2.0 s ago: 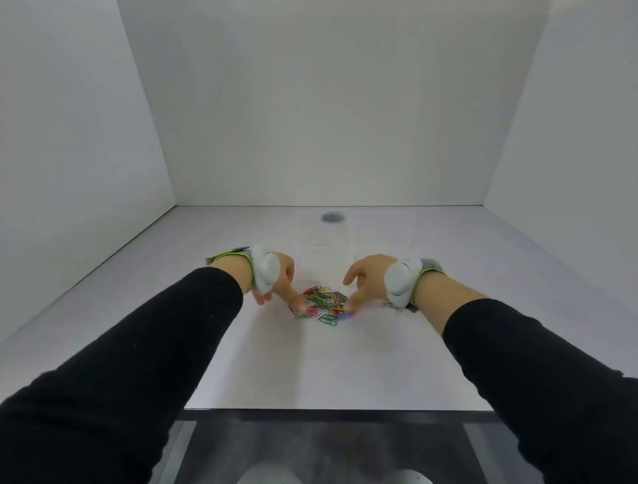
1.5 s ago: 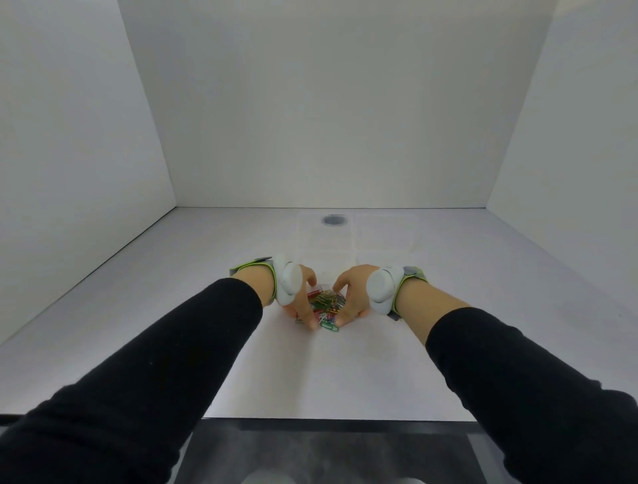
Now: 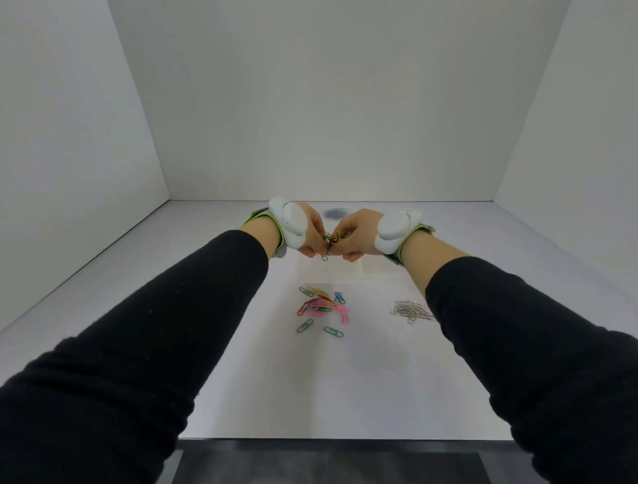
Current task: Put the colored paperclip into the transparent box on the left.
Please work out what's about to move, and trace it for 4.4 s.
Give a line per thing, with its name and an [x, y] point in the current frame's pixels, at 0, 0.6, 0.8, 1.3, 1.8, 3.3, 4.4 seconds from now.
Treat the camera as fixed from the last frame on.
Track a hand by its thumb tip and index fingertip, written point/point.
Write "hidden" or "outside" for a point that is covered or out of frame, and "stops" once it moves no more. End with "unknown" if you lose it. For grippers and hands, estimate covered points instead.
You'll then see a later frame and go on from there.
bunch of colored paperclips: [330, 240] [325, 264] stops
left hand: [328, 251]/[324, 242] [322, 250]/[319, 242] [312, 256]/[316, 253] [316, 312]/[307, 285] [321, 320]/[318, 294] [316, 246]/[321, 256] [308, 288]/[310, 288]
right hand: [327, 250]/[335, 251] [334, 259]/[334, 248] [340, 254]/[336, 251] [322, 310]/[327, 282] [326, 318]/[339, 297] [331, 250]/[326, 253] [330, 292]/[334, 294]

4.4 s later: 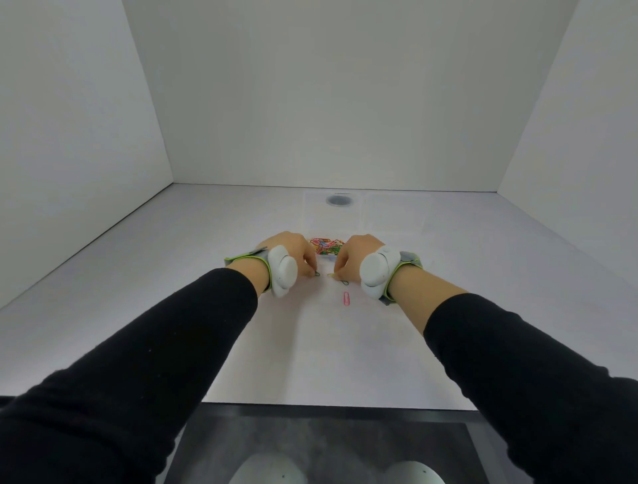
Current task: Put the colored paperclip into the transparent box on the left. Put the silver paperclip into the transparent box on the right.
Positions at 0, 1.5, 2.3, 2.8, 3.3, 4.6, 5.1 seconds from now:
left hand: [313, 270]/[315, 270] [324, 237]/[327, 241] [330, 248]/[330, 261] [335, 267]/[334, 274] [344, 292]/[353, 286] [327, 242]/[332, 243] [346, 241]/[350, 239]
right hand: [334, 274]/[339, 276] [341, 250]/[338, 253] [340, 281]/[342, 280] [343, 243]/[343, 245] [354, 227]/[346, 226] [374, 232]/[362, 228] [374, 234]/[362, 232]

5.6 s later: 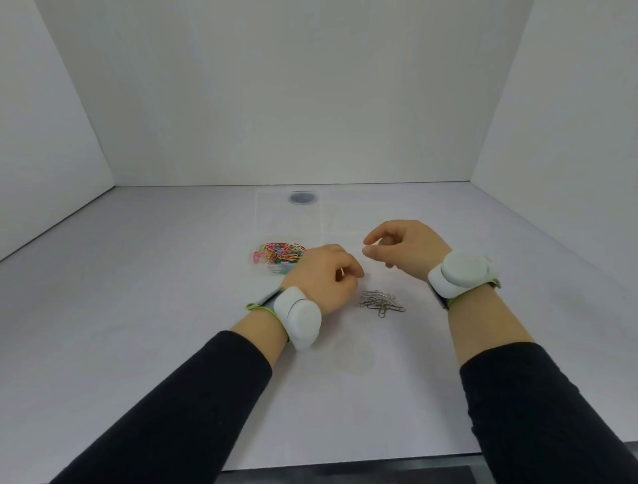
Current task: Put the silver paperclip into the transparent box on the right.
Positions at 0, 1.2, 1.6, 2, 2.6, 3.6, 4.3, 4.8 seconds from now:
bunch of silver paperclips: [381, 301] [372, 293] [368, 254] [358, 233] hidden [350, 258] stops
left hand: [348, 277]/[361, 274] [368, 286]/[369, 279] [360, 248]/[359, 244] [354, 233]/[347, 228] [359, 252]/[361, 251] [371, 286]/[364, 288] [347, 244]/[353, 242] [366, 293]/[361, 285]
right hand: [361, 249]/[364, 247] [381, 295]/[375, 291] [376, 256]/[369, 254] [366, 233]/[361, 233] [381, 223]/[371, 225] [386, 232]/[374, 233] stops

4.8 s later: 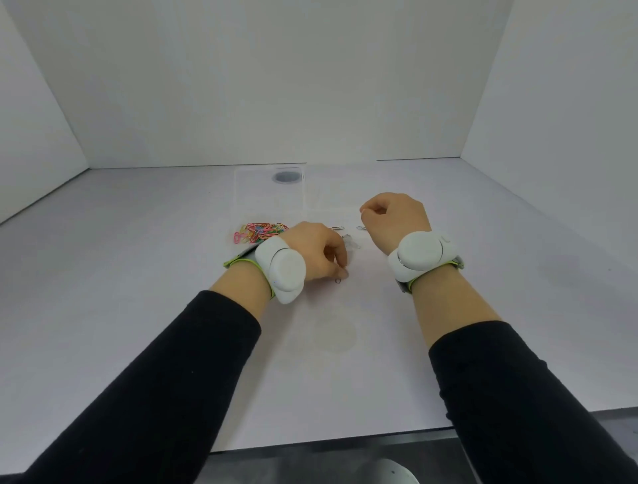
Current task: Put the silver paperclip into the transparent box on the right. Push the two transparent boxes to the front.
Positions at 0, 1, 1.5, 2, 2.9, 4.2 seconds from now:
left hand: [349, 271]/[344, 263] [265, 196]/[258, 160] [284, 208]/[266, 159] [283, 214]/[268, 167] [245, 192]/[230, 174] [278, 218]/[283, 205]
right hand: [371, 208]/[358, 210] [346, 189]/[348, 162] [326, 193]/[342, 159] [334, 212]/[345, 221] [331, 213]/[331, 209] [326, 217]/[324, 201]

